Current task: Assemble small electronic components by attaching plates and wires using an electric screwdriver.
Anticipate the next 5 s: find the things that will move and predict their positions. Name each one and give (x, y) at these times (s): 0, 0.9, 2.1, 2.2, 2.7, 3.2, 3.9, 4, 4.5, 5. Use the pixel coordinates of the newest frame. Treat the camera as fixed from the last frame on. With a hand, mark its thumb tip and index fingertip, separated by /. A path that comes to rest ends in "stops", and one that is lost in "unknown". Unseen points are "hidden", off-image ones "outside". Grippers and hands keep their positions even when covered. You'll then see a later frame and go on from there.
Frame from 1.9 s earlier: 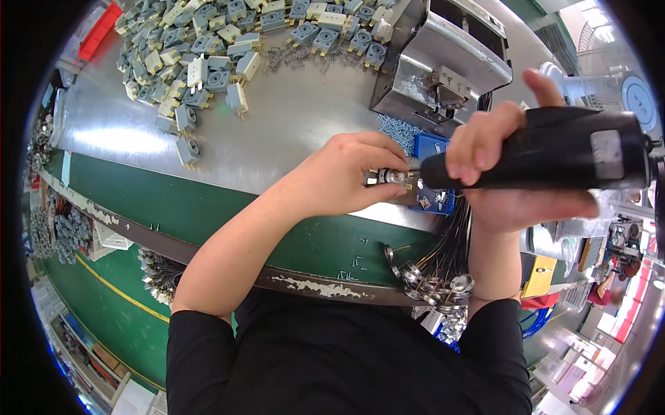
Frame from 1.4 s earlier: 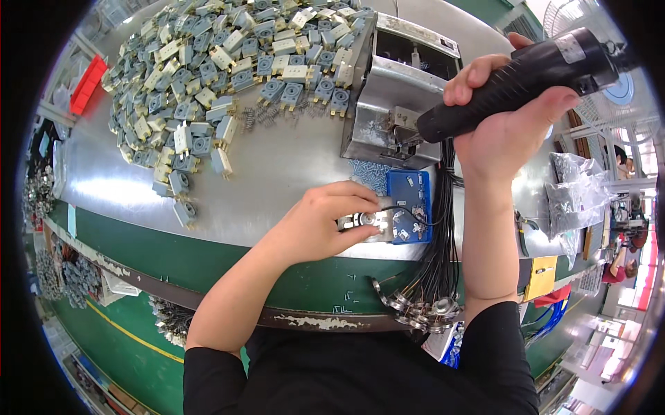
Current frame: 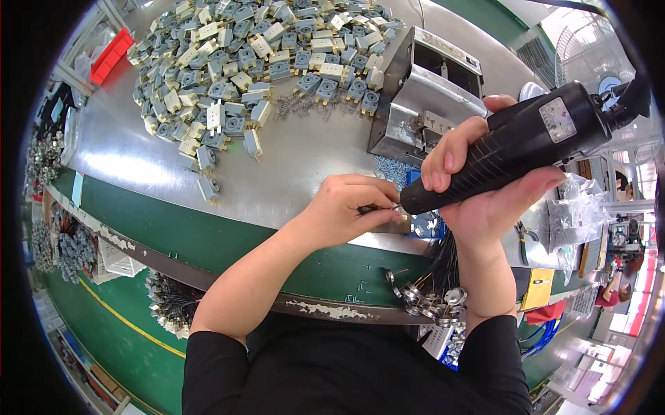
black electric screwdriver: (509, 148) (479, 159) (464, 178) (460, 183) (471, 178) (460, 193) (472, 199) (470, 192) (474, 185) (508, 187)
right hand: (583, 188)/(477, 87) (555, 216)/(449, 105) (509, 237)/(418, 132) (511, 241)/(418, 109) (559, 218)/(429, 103) (554, 262)/(439, 157) (556, 265)/(455, 157) (556, 258)/(442, 150) (559, 247)/(440, 105) (598, 237)/(505, 87)

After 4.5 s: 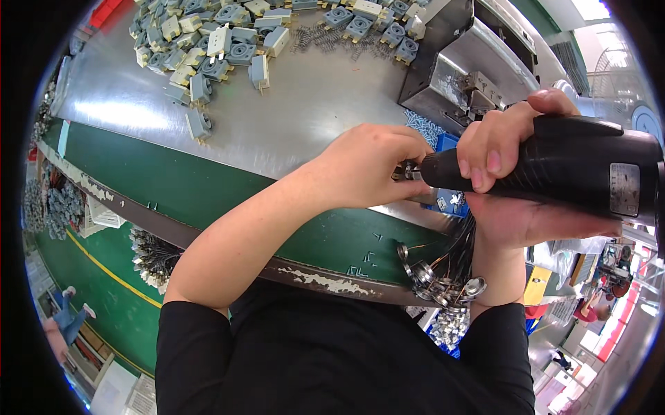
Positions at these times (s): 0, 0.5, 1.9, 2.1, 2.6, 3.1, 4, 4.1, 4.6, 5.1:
black electric screwdriver: (551, 168) (578, 181) (563, 158) (563, 157) (556, 183) (568, 155) (533, 177) (535, 165) (573, 168) (562, 143)
right hand: (615, 263)/(524, 63) (641, 261)/(598, 73) (628, 260)/(538, 74) (633, 253)/(538, 74) (613, 269)/(549, 113) (635, 235)/(548, 77) (601, 222)/(506, 104) (605, 209)/(504, 95) (636, 224)/(560, 91) (643, 240)/(525, 50)

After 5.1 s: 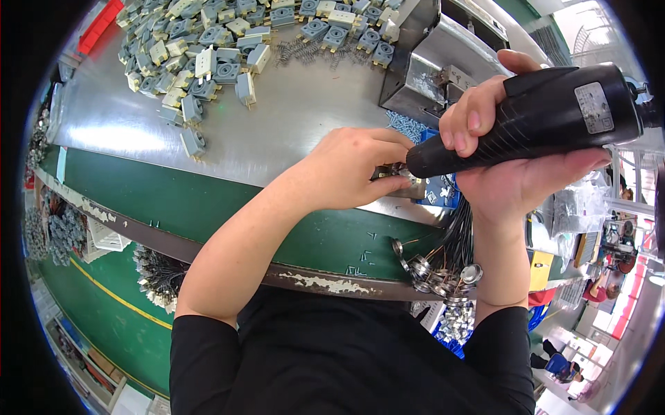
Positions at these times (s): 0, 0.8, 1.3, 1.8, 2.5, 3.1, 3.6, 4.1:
black electric screwdriver: (530, 119) (533, 129) (531, 131) (531, 142) (529, 134) (533, 131) (529, 126) (540, 139)
right hand: (629, 200)/(487, 38) (617, 198)/(504, 44) (612, 206)/(504, 51) (608, 222)/(518, 80) (612, 213)/(511, 75) (622, 195)/(506, 39) (618, 194)/(495, 39) (618, 218)/(525, 67)

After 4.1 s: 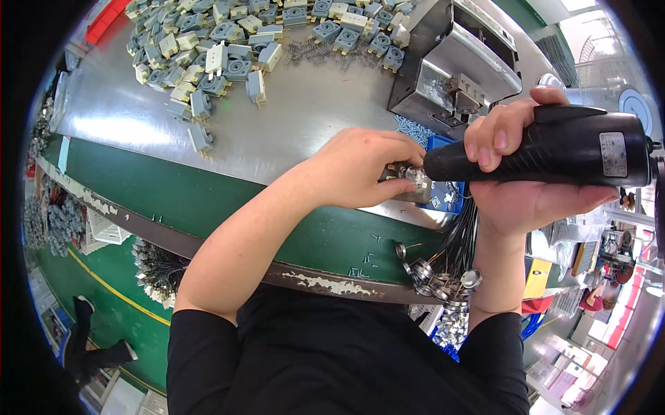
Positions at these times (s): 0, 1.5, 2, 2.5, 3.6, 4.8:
black electric screwdriver: (545, 149) (532, 185) (532, 165) (518, 189) (499, 201) (502, 199)
right hand: (617, 226)/(534, 80) (600, 227)/(507, 127) (599, 200)/(511, 105) (592, 231)/(499, 133) (576, 227)/(478, 148) (574, 218)/(482, 139)

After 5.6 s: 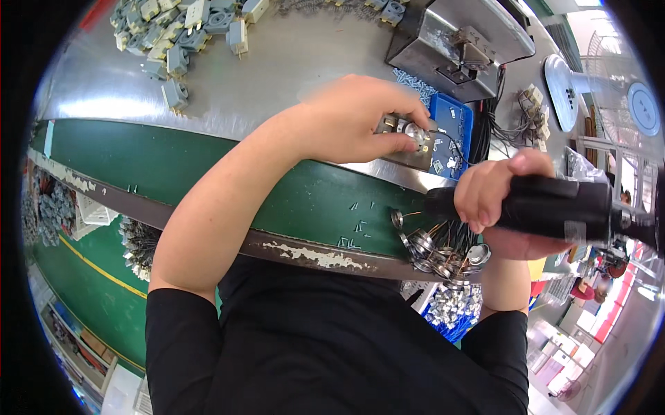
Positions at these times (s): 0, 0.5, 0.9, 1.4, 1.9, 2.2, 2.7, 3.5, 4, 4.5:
black electric screwdriver: (530, 206) (505, 230) (514, 233) (511, 228) (508, 221) (510, 223) (533, 205) (448, 225) (447, 238) (455, 223)
right hand: (584, 259)/(515, 139) (520, 246)/(497, 204) (556, 299)/(513, 204) (555, 290)/(507, 197) (551, 283)/(502, 185) (553, 279)/(501, 190) (567, 229)/(515, 161) (433, 223)/(417, 225) (424, 245)/(413, 244) (434, 239)/(426, 221)

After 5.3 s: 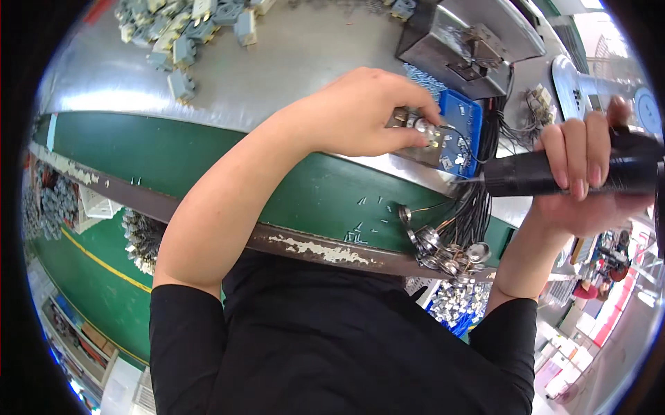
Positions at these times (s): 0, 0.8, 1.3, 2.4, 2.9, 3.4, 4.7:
black electric screwdriver: (582, 168) (615, 114) (598, 53) (594, 47) (602, 64) (596, 57) (601, 112)
right hand: (656, 227)/(616, 81) (661, 212)/(618, 65) unknown

